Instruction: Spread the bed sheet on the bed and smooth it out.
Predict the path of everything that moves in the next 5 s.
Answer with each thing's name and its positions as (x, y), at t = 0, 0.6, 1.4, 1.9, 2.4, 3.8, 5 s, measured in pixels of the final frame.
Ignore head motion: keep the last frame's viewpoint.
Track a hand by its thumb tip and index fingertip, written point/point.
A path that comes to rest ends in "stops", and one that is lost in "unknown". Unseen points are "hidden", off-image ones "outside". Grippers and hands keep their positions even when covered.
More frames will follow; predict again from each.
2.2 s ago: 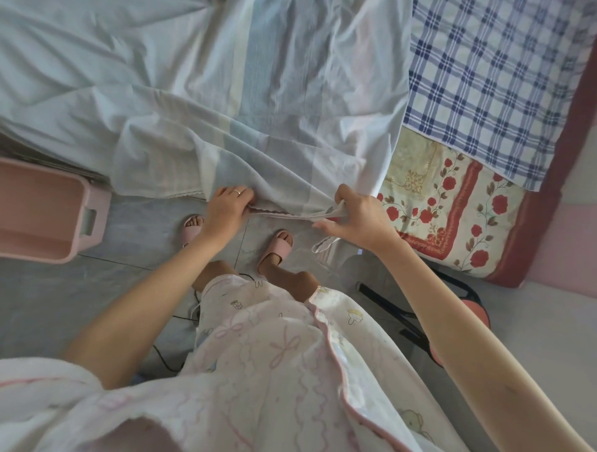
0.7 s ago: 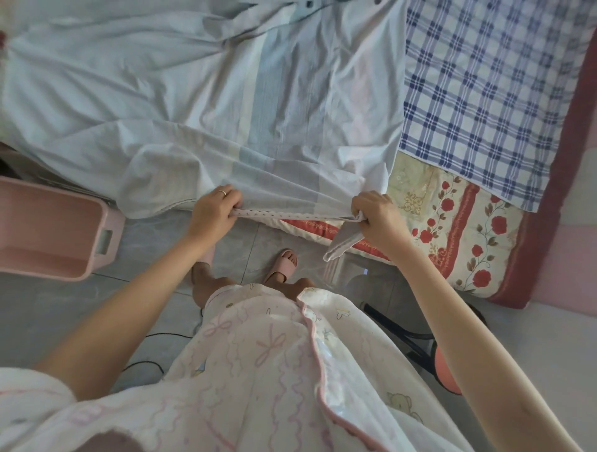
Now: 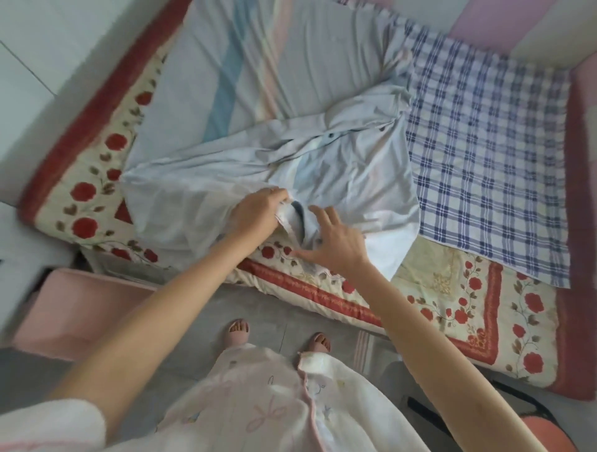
pale blue striped bed sheet: (280, 130) (251, 107) (294, 84) (278, 54) (266, 55) (254, 66) (276, 142)
left hand: (271, 209)/(286, 198) (258, 202)/(258, 193) (249, 172)/(244, 153) (196, 111)/(202, 104) (189, 108)/(187, 108) (157, 93)/(174, 97) (200, 224)/(200, 229)
right hand: (294, 247)/(313, 206) (291, 196)/(286, 183) (314, 148)/(310, 135) (311, 92)/(296, 82) (299, 87)/(281, 77) (356, 83)/(344, 72) (340, 290)/(345, 302)

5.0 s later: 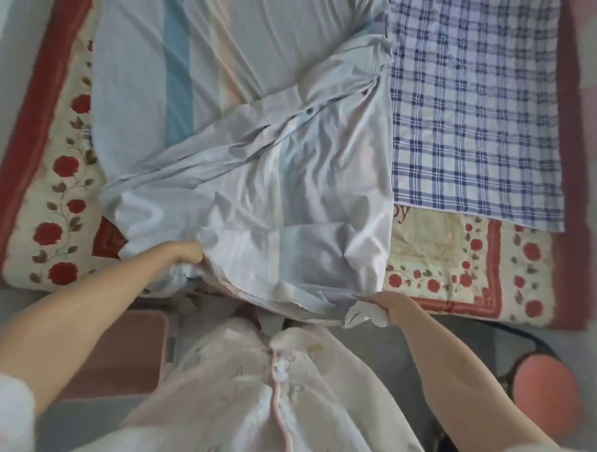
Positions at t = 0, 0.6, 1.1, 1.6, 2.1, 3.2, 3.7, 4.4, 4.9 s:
pale blue striped bed sheet: (257, 149) outside (224, 76) (224, 186) (252, 207) (294, 238) (304, 236) (308, 227) (318, 227)
left hand: (193, 261)/(194, 266) outside (142, 186)/(153, 186) (151, 263)/(156, 262) (241, 290)/(231, 275) (274, 280)/(280, 280) (270, 286)/(279, 283) (272, 290)/(280, 290) (303, 297)/(311, 295)
right hand: (356, 299)/(362, 310) outside (377, 183)/(393, 173) (343, 263)/(350, 239) (349, 313)/(361, 299) (375, 298)/(375, 289) (399, 301)/(393, 292) (398, 296)/(396, 288) (415, 259)/(409, 263)

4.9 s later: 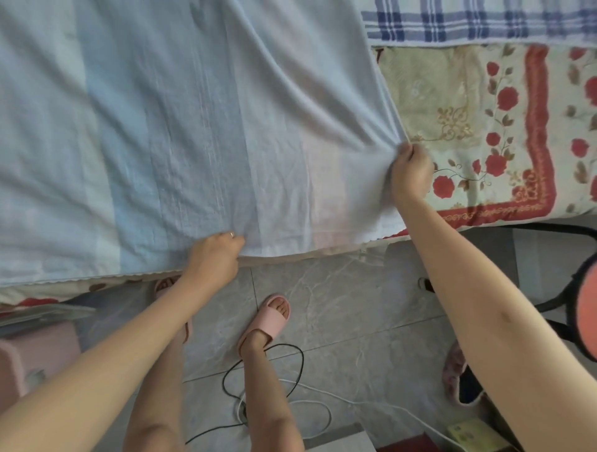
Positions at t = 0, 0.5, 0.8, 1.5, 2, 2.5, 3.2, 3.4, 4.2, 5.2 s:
pale blue striped bed sheet: (196, 121) (215, 126) (223, 129) (233, 140) (232, 137) (188, 144) outside outside outside outside
left hand: (212, 268)/(226, 261) (215, 270)/(233, 259) (224, 250)/(239, 242) (250, 268)/(265, 262) (265, 242)/(258, 205) (172, 270)/(166, 233) outside outside outside outside
right hand: (410, 145)/(398, 157) (279, 238)/(262, 215) (388, 186)/(415, 171) (398, 192)/(414, 206) (287, 223)/(269, 194) (284, 197)/(294, 159) outside outside outside outside

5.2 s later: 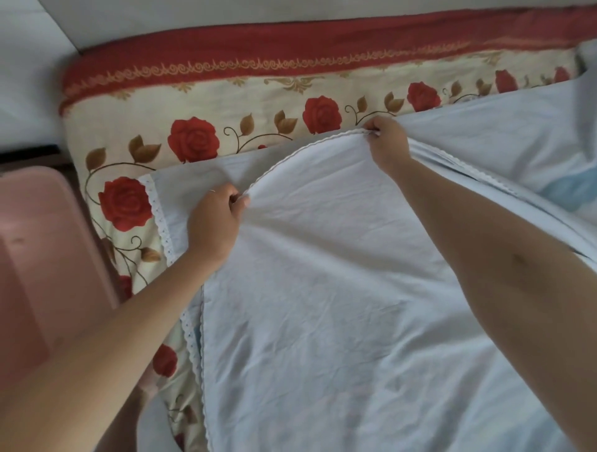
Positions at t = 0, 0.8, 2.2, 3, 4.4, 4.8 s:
pale blue striped bed sheet: (401, 289) (377, 316) (350, 430) outside outside outside
left hand: (244, 192)/(235, 205) (217, 274)/(207, 268) (215, 433)/outside (233, 447)/outside outside/(228, 450) outside/(229, 437)
right hand: (372, 132)/(364, 126) (271, 177)/(260, 174) outside outside outside outside

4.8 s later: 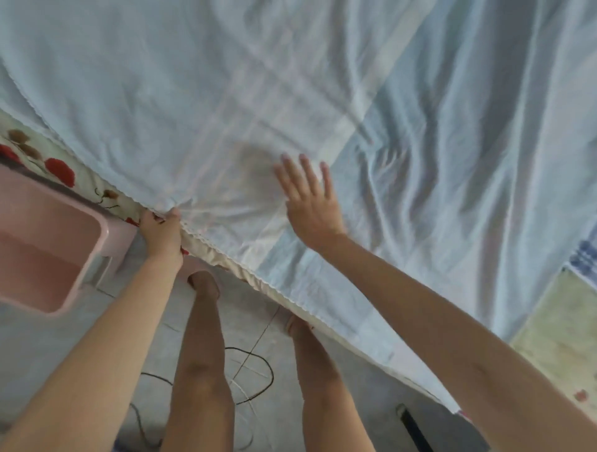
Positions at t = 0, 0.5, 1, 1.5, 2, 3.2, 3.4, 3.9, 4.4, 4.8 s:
pale blue striped bed sheet: (322, 130) (326, 140) (358, 188) (395, 225) (419, 236) (429, 263) (425, 270) (434, 255) (433, 190) (416, 182)
left hand: (177, 212)/(167, 202) (171, 210)/(167, 205) (299, 297)/(300, 305) (327, 312)/(331, 324) (413, 353)/(408, 353) (450, 379)/(443, 378) (449, 385)/(439, 376) (452, 396)/(442, 400) (433, 328)/(392, 266) (437, 323)/(378, 265)
right hand: (291, 202)/(283, 164) (341, 192)/(347, 153) (421, 280)/(449, 258) (433, 280)/(446, 246) (433, 325)/(413, 303) (525, 313)/(529, 318) (520, 320)/(520, 321) (511, 313)/(519, 286) (540, 180)/(559, 152) (508, 186)/(512, 156)

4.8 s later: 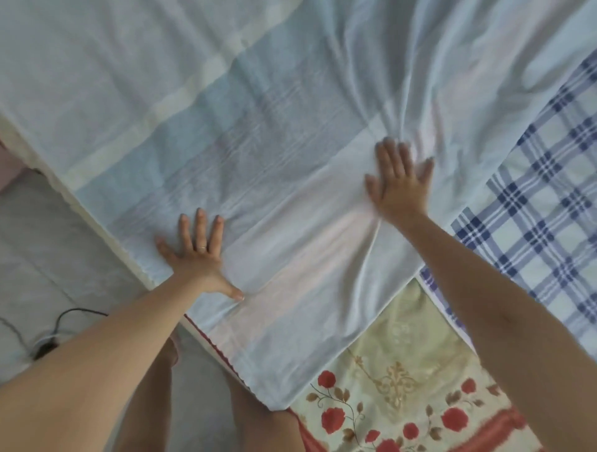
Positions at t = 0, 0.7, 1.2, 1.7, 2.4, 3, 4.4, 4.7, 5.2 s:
pale blue striped bed sheet: (261, 135) (322, 118) (344, 111) (346, 114) (341, 112) (345, 114) (318, 146) (287, 163) (237, 113)
left hand: (250, 295)/(205, 214) (370, 222)/(281, 176) (357, 218)/(286, 177) (374, 215)/(281, 179) (376, 215)/(281, 179) (377, 214)/(283, 178) (332, 190)/(281, 180) (332, 296)/(332, 255) (188, 187)/(207, 163)
right hand: (368, 177)/(378, 149) (486, 150)/(488, 155) (505, 146)/(517, 156) (525, 162)/(519, 168) (496, 141)/(493, 150) (533, 154)/(527, 154) (390, 218)/(392, 189) (377, 206)/(394, 172) (249, 178)/(247, 150)

